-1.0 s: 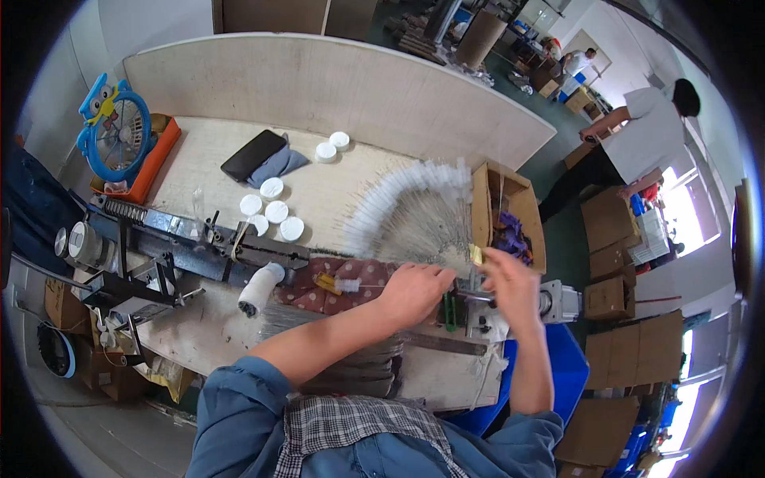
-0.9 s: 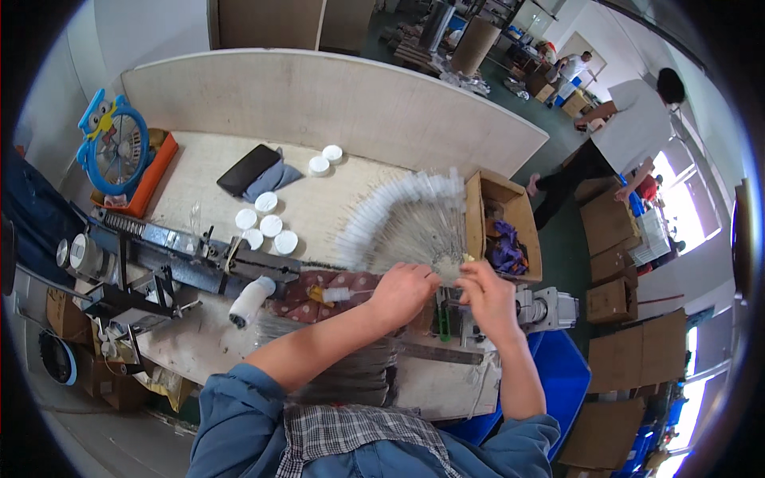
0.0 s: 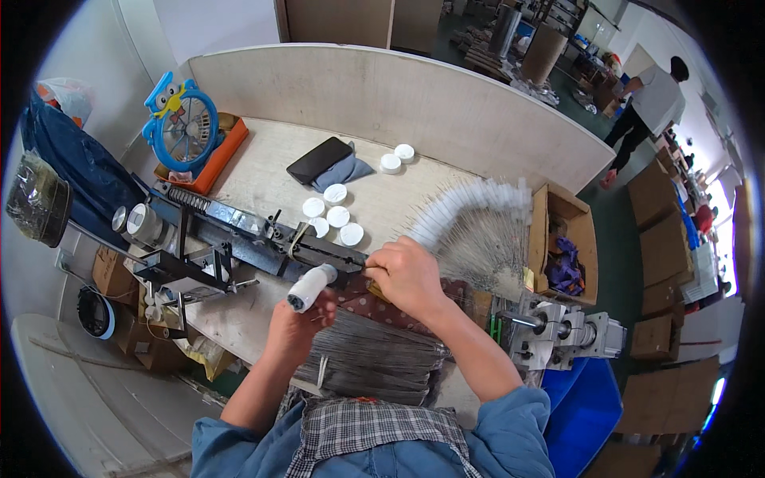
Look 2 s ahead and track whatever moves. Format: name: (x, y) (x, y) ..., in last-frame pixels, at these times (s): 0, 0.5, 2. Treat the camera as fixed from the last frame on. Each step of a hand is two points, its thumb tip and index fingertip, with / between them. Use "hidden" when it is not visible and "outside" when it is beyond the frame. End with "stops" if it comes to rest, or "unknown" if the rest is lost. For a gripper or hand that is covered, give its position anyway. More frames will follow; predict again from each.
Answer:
white bristle bundle roll: (311, 287) (356, 307) (346, 304)
small yellow-brown clip: (375, 289) (375, 289) (434, 286)
left hand: (314, 287)/(331, 294) (368, 298)/(366, 298) (416, 293)/(422, 293)
right hand: (368, 272)/(373, 268) (396, 275)/(395, 267) (444, 293)/(443, 280)

